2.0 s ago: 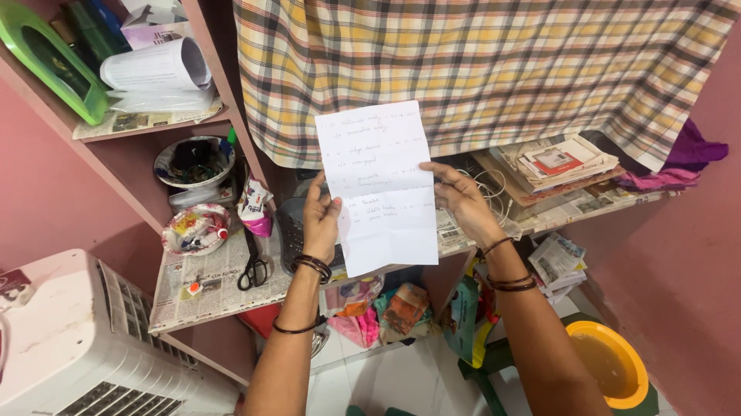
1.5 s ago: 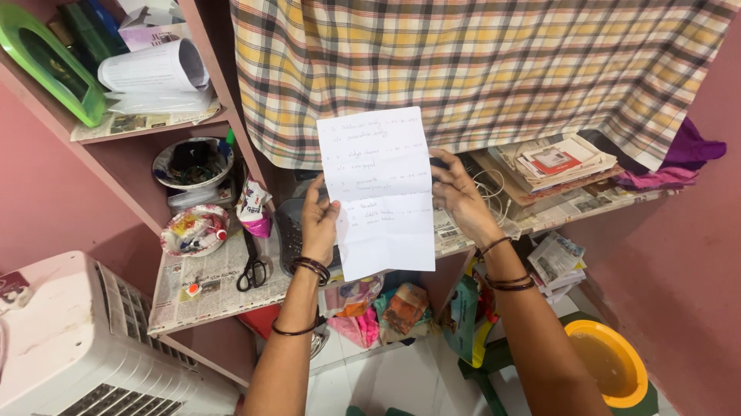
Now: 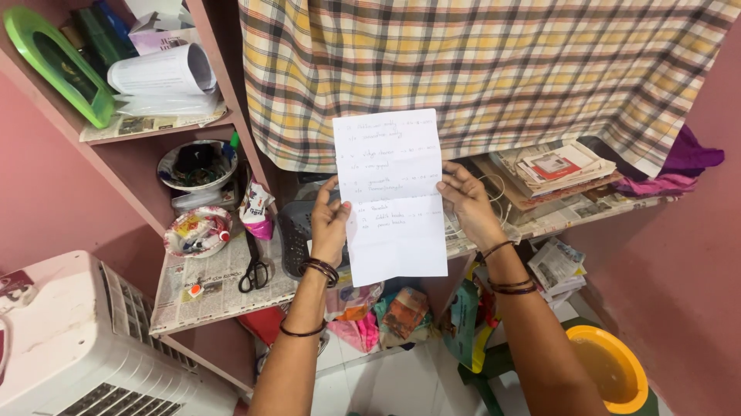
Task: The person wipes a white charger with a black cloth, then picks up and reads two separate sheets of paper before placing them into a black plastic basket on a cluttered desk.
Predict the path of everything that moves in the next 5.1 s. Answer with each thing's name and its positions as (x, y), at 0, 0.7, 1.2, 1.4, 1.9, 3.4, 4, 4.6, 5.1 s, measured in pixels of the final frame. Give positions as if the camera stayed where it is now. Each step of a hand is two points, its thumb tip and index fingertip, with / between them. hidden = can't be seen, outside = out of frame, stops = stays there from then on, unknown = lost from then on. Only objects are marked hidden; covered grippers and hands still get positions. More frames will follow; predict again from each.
handwritten white paper sheet: (391, 195) (386, 197) (390, 197) (389, 199) (387, 201) (390, 201) (388, 199) (395, 205) (396, 211)
left hand: (350, 203)/(339, 176) (346, 204)/(335, 179) (352, 203)/(340, 179) (353, 200)/(345, 183) (347, 197)/(349, 194) (346, 200)/(349, 200) (345, 199)/(350, 202) (351, 199)/(355, 202) (350, 195)/(351, 197)
right hand: (438, 185)/(434, 166) (436, 181)/(429, 168) (435, 186)/(434, 167) (434, 187)/(434, 168) (435, 189)/(432, 171) (439, 190)/(433, 173) (438, 186)/(433, 173) (439, 181)/(436, 177) (439, 187)/(435, 182)

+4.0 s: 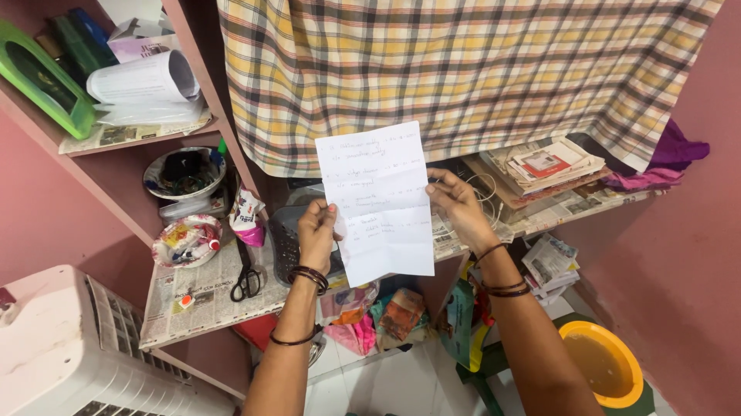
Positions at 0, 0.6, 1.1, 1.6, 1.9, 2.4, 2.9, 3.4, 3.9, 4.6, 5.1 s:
handwritten white paper sheet: (376, 203) (384, 210) (385, 215) (383, 215) (383, 216) (385, 221) (388, 226) (389, 224) (386, 223) (389, 219) (392, 218)
right hand: (427, 189)/(421, 176) (428, 184)/(424, 180) (428, 190)/(423, 185) (427, 183)/(421, 182) (428, 179)/(421, 179) (427, 179)/(423, 178) (430, 178)/(425, 177) (430, 180)/(427, 180) (431, 183)/(426, 184) (430, 193)/(425, 192) (427, 216)/(424, 204)

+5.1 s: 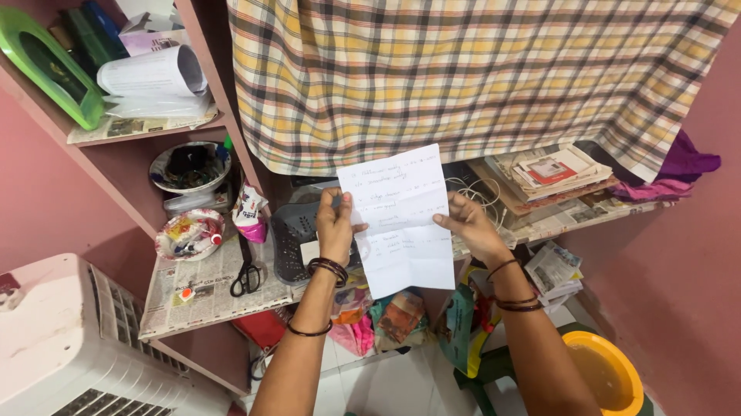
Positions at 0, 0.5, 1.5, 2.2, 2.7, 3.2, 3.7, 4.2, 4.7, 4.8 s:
handwritten white paper sheet: (398, 220) (420, 226) (465, 232) (405, 218) (365, 229) (331, 249) (320, 259) (327, 225) (309, 229) (304, 227)
left hand: (347, 192)/(349, 195) (362, 191)/(363, 195) (408, 213)/(420, 206) (379, 225)/(375, 214) (350, 232)/(360, 230) (326, 257)/(323, 244) (306, 262)/(312, 250) (311, 260)/(309, 249) (318, 263)/(317, 255) (324, 259)/(320, 249)
right hand: (433, 219)/(431, 207) (450, 217)/(446, 207) (502, 207)/(493, 199) (433, 215)/(432, 194) (384, 225)/(378, 211) (348, 248)/(345, 233) (343, 260)/(341, 254) (352, 231)/(355, 222) (331, 227)/(332, 223) (335, 231)/(334, 225)

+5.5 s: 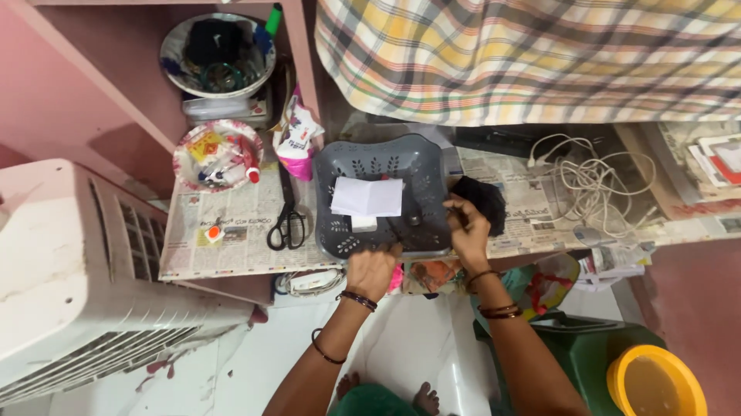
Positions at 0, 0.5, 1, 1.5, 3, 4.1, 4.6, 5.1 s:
printed white letter: hidden hidden hidden hidden (476, 198) (529, 229) (418, 194) (399, 216)
black cloth: (482, 202) (482, 202) (477, 200) (482, 219) (482, 219) (482, 219) (482, 219) (465, 201)
black perforated plastic basket: (382, 198) (371, 203) (359, 208) stops
left hand: (387, 260)/(393, 252) (431, 267)/(433, 247) (473, 212)/(456, 191) (458, 194)/(441, 170) (446, 198)/(436, 193) (480, 218)/(478, 209) (377, 212)/(371, 205) (361, 236)/(357, 232)
right hand: (450, 215)/(446, 204) (448, 211)/(446, 207) (483, 207)/(481, 200) (456, 166)/(454, 155) (546, 216)/(547, 215) (595, 241)/(595, 228) (507, 239)/(512, 225) (464, 214)/(472, 198)

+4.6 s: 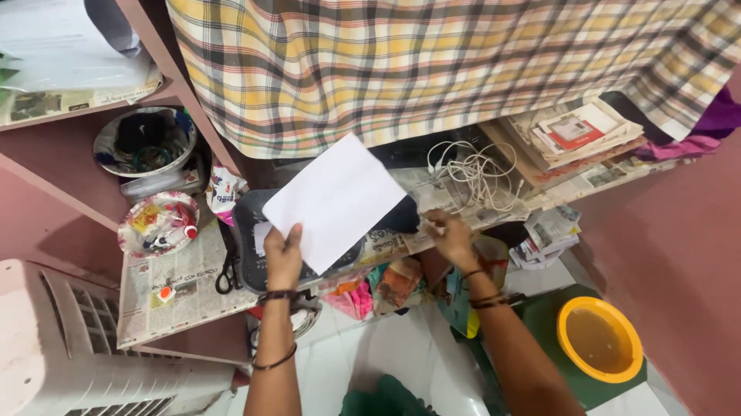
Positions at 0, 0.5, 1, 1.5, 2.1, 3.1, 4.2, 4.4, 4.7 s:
printed white letter: (335, 202) (327, 226) (412, 209) (394, 196) (406, 182) (426, 207) (404, 207) (400, 193) (383, 195)
black cloth: (401, 216) (396, 205) (355, 200) (465, 177) (503, 220) (465, 243) (507, 195) (425, 217) (446, 204)
left hand: (302, 224)/(299, 220) (296, 249)/(295, 248) (358, 235)/(354, 235) (364, 213)/(362, 210) (366, 205)/(369, 202) (354, 219)/(341, 205) (357, 222)/(357, 204) (359, 213)/(355, 196) (345, 212)/(342, 194)
right hand: (425, 225)/(427, 213) (396, 217)/(400, 202) (370, 228)/(360, 195) (453, 209)/(460, 180) (499, 212)/(503, 206) (454, 210)/(451, 196) (472, 217)/(482, 187) (422, 249)/(414, 217) (434, 235)/(427, 207)

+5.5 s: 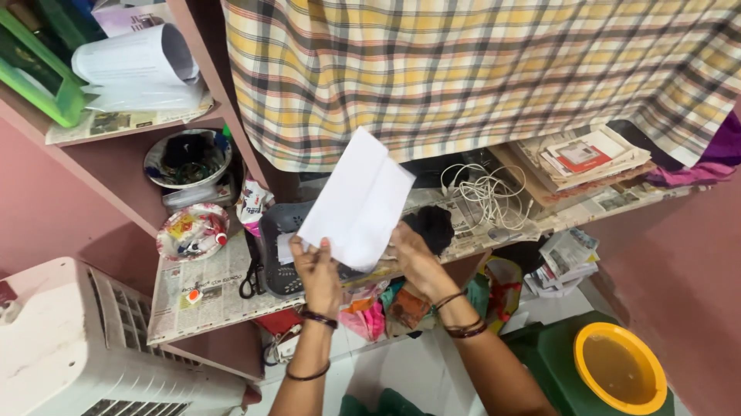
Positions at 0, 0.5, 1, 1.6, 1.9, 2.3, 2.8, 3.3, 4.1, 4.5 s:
printed white letter: (357, 200) (371, 189) (410, 173) (408, 188) (397, 215) (404, 236) (423, 255) (435, 219) (435, 213) (431, 213)
left hand: (326, 240)/(309, 231) (374, 222)/(336, 201) (368, 224)/(366, 213) (364, 206)/(342, 196) (355, 199)/(364, 200) (371, 195)/(376, 198) (404, 187)/(389, 200) (380, 196)/(376, 171) (383, 224)/(376, 191) (380, 224)/(369, 189)
right hand: (395, 229)/(383, 218) (412, 221)/(405, 203) (482, 187)/(477, 174) (461, 219)/(461, 197) (459, 238)/(462, 220) (445, 209)/(451, 186) (445, 223)/(432, 187) (473, 198)/(478, 157) (471, 195)/(482, 145) (469, 196)/(478, 144)

